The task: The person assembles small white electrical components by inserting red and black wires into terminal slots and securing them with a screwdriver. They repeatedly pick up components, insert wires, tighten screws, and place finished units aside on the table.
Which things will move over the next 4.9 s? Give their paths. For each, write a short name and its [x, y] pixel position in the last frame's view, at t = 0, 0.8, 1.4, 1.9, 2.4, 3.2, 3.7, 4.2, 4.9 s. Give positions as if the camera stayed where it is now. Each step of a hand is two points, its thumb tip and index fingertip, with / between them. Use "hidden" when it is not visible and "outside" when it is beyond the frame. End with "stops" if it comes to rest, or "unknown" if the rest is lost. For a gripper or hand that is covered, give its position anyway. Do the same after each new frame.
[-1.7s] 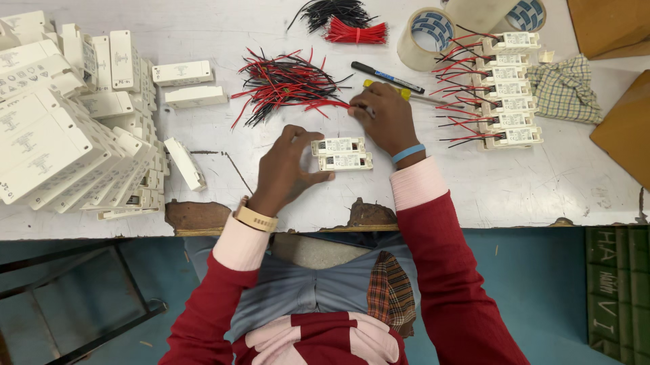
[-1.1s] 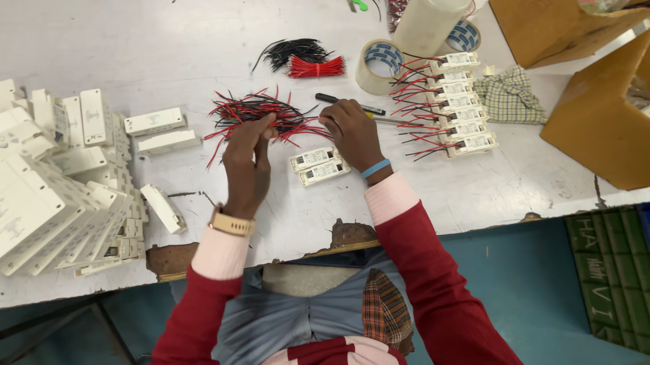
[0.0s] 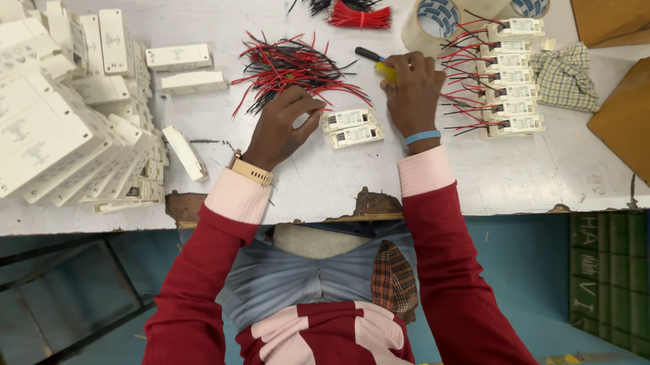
yellow-handled screwdriver: [398, 78] [367, 71] [356, 74] [394, 84] [380, 96] [368, 102] [374, 72] [372, 77] [369, 173]
red wire: [317, 111] [318, 119] [322, 117] [306, 121] stops
red wire: hidden hidden hidden hidden [324, 140] [328, 141] [330, 141] [339, 141] [310, 148]
left hand: [319, 112]/[319, 106] [323, 120]/[320, 116] [327, 120]/[322, 116] [304, 114]/[306, 101] [325, 142]/[324, 138] [335, 144]/[331, 141] [332, 144]/[331, 141] [345, 143]/[342, 141] [302, 135]/[302, 132]
right hand: [383, 85]/[388, 67] [414, 24]/[369, 63] [383, 33]/[353, 71] [448, 50]/[394, 85] [422, 62]/[377, 100] [405, 59]/[366, 96] [329, 67]/[343, 53] [336, 76]/[342, 59] [313, 175]/[316, 163]

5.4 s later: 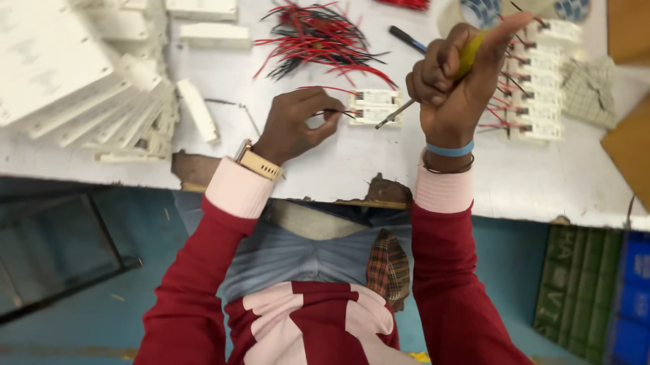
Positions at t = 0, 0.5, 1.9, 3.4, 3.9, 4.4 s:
yellow-handled screwdriver: [442, 78] [390, 93] [398, 68] [377, 73] [387, 74] [374, 63]
black wire: [333, 113] [340, 130] [328, 120] [334, 125] stops
left hand: [331, 119]/[334, 112] [329, 131]/[326, 127] [333, 119]/[331, 108] [338, 106]/[334, 101] [341, 104]/[337, 101] [354, 106]/[345, 100]
right hand: [513, 48]/[454, 81] [438, 48]/[401, 95] [435, 5]/[407, 63] [408, 14]/[393, 69] [430, 22]/[405, 65] [373, 31]/[353, 32]

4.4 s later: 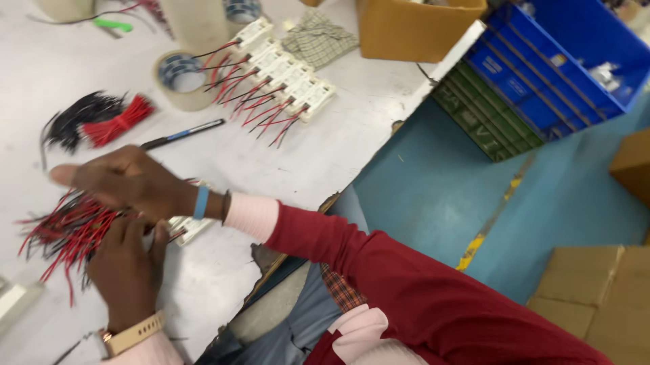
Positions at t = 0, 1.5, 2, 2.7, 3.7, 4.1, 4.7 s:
yellow-handled screwdriver: [127, 193] [178, 184] stops
white electrical module: [178, 222] hidden [197, 225] [212, 227] [265, 49] [261, 39] [255, 42]
white electrical module: [191, 230] [183, 241] [194, 240] [221, 235] [276, 62] [274, 52] [268, 55]
red wire: [166, 223] [166, 223] [166, 223] [190, 232] [234, 59] stops
red wire: [174, 236] hidden [155, 252] [189, 250] [237, 80] [237, 73] [235, 78]
black wire: [176, 239] hidden [157, 255] [192, 252] [241, 83] stops
black wire: hidden hidden [168, 233] [189, 236] [226, 69] stops
left hand: [162, 223]/[149, 227] [168, 249]/[158, 237] [171, 249]/[140, 236] [177, 246]/[173, 242] [184, 236]/[178, 234] [184, 236]/[178, 235] [157, 230]/[153, 230]
right hand: [87, 182]/[79, 193] [186, 275]/[161, 236] [215, 247]/[188, 218] [216, 254]/[204, 214] [271, 80]/[254, 38] [267, 76]/[255, 25] [260, 88]/[241, 12]

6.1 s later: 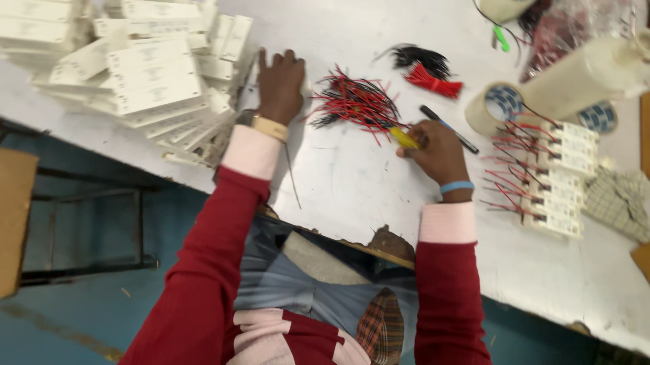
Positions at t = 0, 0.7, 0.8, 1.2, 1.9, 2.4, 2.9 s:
yellow-handled screwdriver: [421, 150] [427, 153] [427, 154] [428, 153] [428, 153] [447, 141] [457, 137]
white electrical module: hidden [372, 128] [368, 140] [368, 155] [384, 165] [396, 156] [396, 156]
white electrical module: hidden [360, 143] [353, 153] [357, 182] [383, 180] [396, 172] [396, 172]
left hand: [291, 86]/[301, 70] [361, 153]/[353, 133] [351, 165]/[343, 148] [346, 201]/[346, 174] [362, 164]/[371, 153] [388, 104]/[385, 103] [393, 99]/[390, 93]
right hand: [397, 156]/[412, 138] [367, 157]/[379, 124] [372, 152]/[377, 130] [377, 151]/[380, 148] [386, 192]/[385, 157] [423, 142]/[438, 129] [430, 137]/[447, 125]

